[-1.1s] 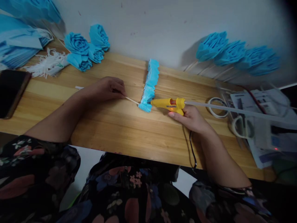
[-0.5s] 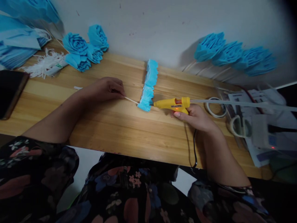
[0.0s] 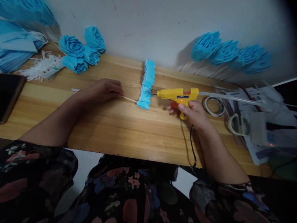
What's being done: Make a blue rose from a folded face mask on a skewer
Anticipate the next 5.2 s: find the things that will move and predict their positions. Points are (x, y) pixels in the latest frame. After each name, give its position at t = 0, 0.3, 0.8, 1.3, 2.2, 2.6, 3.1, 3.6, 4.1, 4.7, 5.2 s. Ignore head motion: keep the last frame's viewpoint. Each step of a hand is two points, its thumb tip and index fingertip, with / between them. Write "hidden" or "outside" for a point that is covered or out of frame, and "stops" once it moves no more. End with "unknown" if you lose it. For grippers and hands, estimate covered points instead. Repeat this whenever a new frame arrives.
yellow hot glue gun: (180, 96) (177, 97) (171, 101) (166, 103) (164, 103) (165, 103) (168, 104) (169, 104) (173, 101) (165, 103) (164, 103)
right hand: (176, 104)/(170, 109) (173, 106)/(168, 109) (166, 110)/(167, 114) (161, 112)/(163, 114) (159, 112)/(164, 115) (160, 112)/(167, 114) (164, 113)/(171, 116) (165, 114)/(168, 115) (169, 110)/(170, 115) (161, 112)/(163, 113) (160, 113)/(163, 114)

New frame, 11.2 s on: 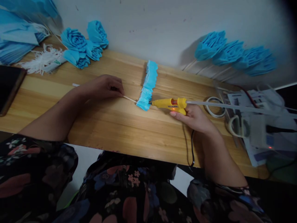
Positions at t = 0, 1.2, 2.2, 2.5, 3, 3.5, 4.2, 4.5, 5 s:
yellow hot glue gun: (171, 104) (176, 97) (177, 97) (175, 98) (174, 99) (166, 101) (163, 101) stops
right hand: (168, 113)/(170, 114) (172, 104)/(171, 111) (173, 106)/(170, 111) (171, 107)/(169, 112) (171, 108)/(169, 113) (162, 110)/(161, 111) (158, 111)/(160, 112) stops

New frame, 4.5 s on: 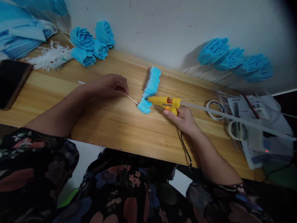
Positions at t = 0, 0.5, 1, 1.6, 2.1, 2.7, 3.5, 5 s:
yellow hot glue gun: (166, 102) (166, 103) (168, 102) (172, 103) (174, 104) (174, 104) (175, 103) (183, 100)
right hand: (161, 111)/(162, 112) (162, 111)/(163, 113) (163, 111)/(166, 113) (168, 112)/(173, 116) (169, 113)/(170, 113) unknown

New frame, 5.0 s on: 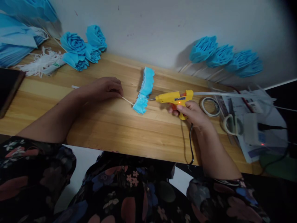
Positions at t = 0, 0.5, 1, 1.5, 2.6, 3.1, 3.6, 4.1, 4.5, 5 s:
pleated blue mask strip: (145, 90) (146, 89) (146, 88) (144, 92) (142, 97) (142, 97) (146, 83) (144, 86) stops
wooden skewer: (124, 99) (126, 96) (127, 97) (124, 99) (118, 101) (118, 101) stops
left hand: (124, 95)/(120, 98) (121, 92)/(121, 96) (123, 95)/(121, 96) (123, 96)/(118, 99) (120, 94)/(119, 93) (134, 92)/(141, 94) (155, 51)/(153, 52) (153, 52)/(150, 58) (131, 73)/(136, 72) (116, 99)/(118, 99)
right hand: (175, 106)/(172, 112) (176, 105)/(171, 111) (176, 104)/(170, 111) (176, 104)/(171, 110) (173, 107)/(170, 114) (174, 107)/(168, 111) (176, 107)/(167, 112) (176, 106)/(167, 111) (175, 104)/(169, 108) (174, 100)/(168, 105)

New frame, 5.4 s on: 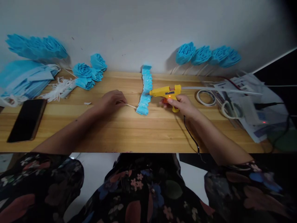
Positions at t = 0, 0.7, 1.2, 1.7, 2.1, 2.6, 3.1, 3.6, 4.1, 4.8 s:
wooden skewer: (127, 105) (128, 106) (133, 97) stops
left hand: (126, 103)/(125, 106) (126, 104)/(125, 107) (130, 97)/(129, 99) stops
right hand: (165, 99)/(162, 103) (167, 102)/(165, 108) (170, 97)/(166, 102) (167, 99)/(167, 106) (166, 101)/(165, 106) (167, 98)/(166, 105) (165, 99)/(166, 106) (163, 100)/(163, 106) (160, 102)/(162, 106) (162, 102)/(161, 104)

